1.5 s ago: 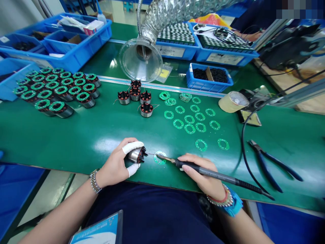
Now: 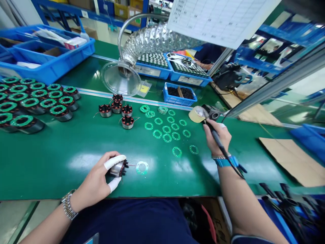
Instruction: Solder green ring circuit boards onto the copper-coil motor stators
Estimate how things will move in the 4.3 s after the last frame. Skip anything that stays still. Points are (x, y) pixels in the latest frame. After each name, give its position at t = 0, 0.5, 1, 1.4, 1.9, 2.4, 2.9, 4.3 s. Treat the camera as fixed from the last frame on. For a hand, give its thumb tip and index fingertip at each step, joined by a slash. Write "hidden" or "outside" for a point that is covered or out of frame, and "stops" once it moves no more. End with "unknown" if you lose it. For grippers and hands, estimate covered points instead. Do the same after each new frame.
soldering iron with gray handle: (216, 137) (168, 175) (172, 170) (167, 169) (166, 169) (146, 172) (144, 174) (145, 180)
copper-coil motor stator: (119, 167) (118, 169) (125, 168) (125, 169) (126, 170) (123, 173) stops
green ring circuit board: (142, 167) (142, 167) (150, 163) (150, 161) (148, 168) (130, 169) stops
left hand: (117, 174)/(126, 158) (116, 175)/(125, 159) (130, 178)/(130, 156) (132, 178)/(129, 158) (132, 180)/(129, 158) (131, 181)/(129, 161) (129, 180)/(130, 161) (130, 180)/(132, 162)
right hand: (203, 127)/(204, 122) (160, 168)/(155, 163) (157, 166)/(160, 156) (153, 163)/(154, 153) (149, 175)/(153, 153) (128, 180)/(134, 156) (125, 181)/(130, 160) (129, 180)/(130, 167)

